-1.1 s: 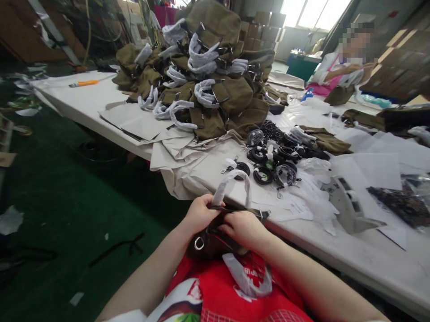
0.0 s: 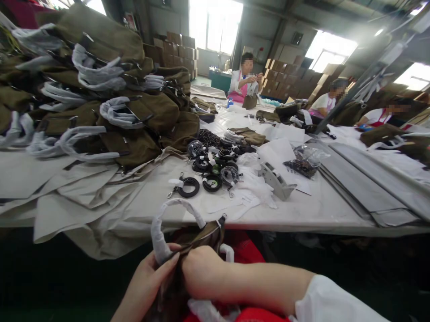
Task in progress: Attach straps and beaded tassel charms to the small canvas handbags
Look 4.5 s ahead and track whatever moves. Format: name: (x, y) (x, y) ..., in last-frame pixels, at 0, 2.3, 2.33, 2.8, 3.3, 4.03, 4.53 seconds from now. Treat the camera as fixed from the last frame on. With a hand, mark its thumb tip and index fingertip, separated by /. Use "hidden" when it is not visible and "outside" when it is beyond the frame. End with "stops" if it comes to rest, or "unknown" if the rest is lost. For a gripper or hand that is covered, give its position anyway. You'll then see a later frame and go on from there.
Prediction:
olive canvas handbag with wrapped handles: (185, 273) (227, 275) (228, 273) (240, 255) (240, 258) (261, 236) (263, 243)
left hand: (179, 256)/(177, 250) (235, 221)/(229, 232) (237, 222)/(232, 233) (262, 226)/(259, 237) (268, 234)/(265, 242) (259, 224)/(260, 229) (264, 224)/(263, 227)

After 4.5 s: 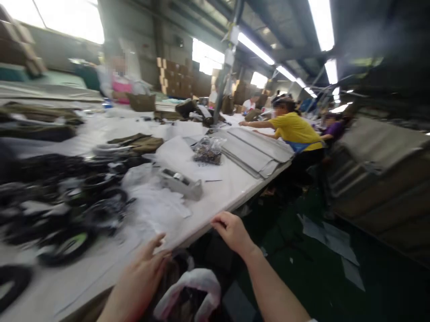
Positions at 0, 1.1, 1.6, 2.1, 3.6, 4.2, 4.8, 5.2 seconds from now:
olive canvas handbag with wrapped handles: (168, 286) (129, 318) outside outside outside outside outside outside
coiled black strap with clasps: (8, 284) (8, 284) (8, 284) (8, 284) (35, 295) (47, 319) (49, 318) outside
right hand: (209, 227)/(207, 230) (138, 285)/(145, 290) outside outside outside outside outside outside

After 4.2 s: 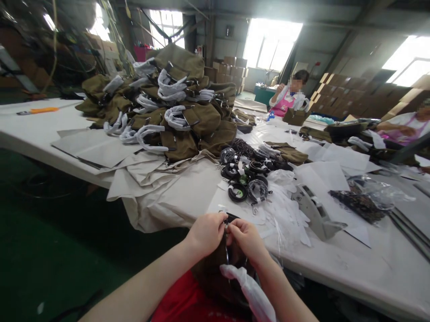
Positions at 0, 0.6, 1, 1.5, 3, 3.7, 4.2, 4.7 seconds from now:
olive canvas handbag with wrapped handles: (220, 267) (226, 267) (232, 274) (230, 276) (217, 261) (216, 263) (217, 261) (223, 254)
coiled black strap with clasps: (230, 218) (236, 220) (236, 221) (236, 222) (187, 197) (208, 208) (204, 224) hidden
left hand: (225, 225)/(229, 221) (241, 222)/(238, 212) (251, 242)/(250, 250) (248, 244)/(248, 254) (189, 203)/(182, 200) (209, 206)/(212, 207) (204, 223)/(206, 227) (225, 258)/(222, 256)
right hand: (228, 225)/(228, 232) (246, 234)/(244, 229) (255, 247)/(246, 249) (251, 250)/(243, 250) (260, 245)/(256, 243) (234, 247)/(233, 253) (232, 240)/(235, 251) (229, 235)/(231, 239)

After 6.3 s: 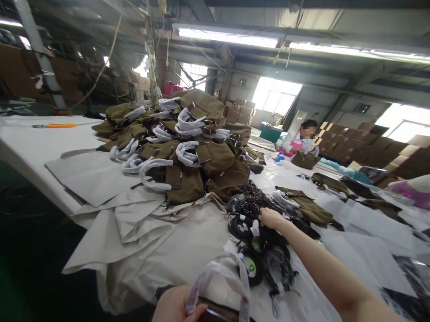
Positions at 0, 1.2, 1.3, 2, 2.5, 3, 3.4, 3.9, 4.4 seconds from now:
olive canvas handbag with wrapped handles: (212, 311) outside outside outside outside outside outside outside outside
left hand: (200, 303)/(194, 313) outside outside outside outside outside outside outside outside
right hand: (256, 216)/(259, 214) outside outside outside outside outside outside outside outside

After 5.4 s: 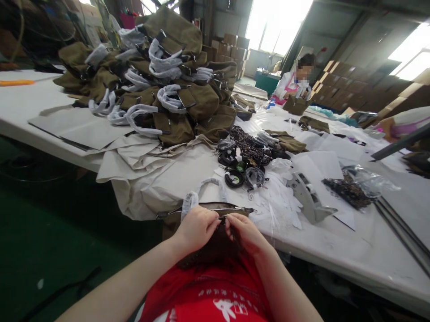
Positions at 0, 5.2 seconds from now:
olive canvas handbag with wrapped handles: (208, 233) (305, 126)
left hand: (219, 221)/(215, 226) (201, 144)/(202, 143)

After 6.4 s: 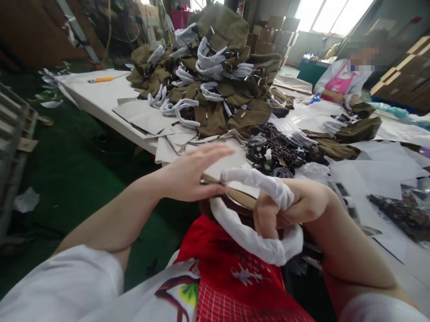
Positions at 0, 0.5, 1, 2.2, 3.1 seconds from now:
olive canvas handbag with wrapped handles: (239, 206) (216, 236) (215, 220) (219, 218) (216, 215)
left hand: (224, 189)/(232, 159) (219, 227)/(216, 230) (219, 220)/(218, 221) (223, 199)/(220, 202) (213, 192)/(211, 191)
right hand: (276, 232)/(274, 247) (242, 212)/(241, 183) (238, 196)/(234, 184) (220, 218)/(218, 226) (223, 219)/(223, 220)

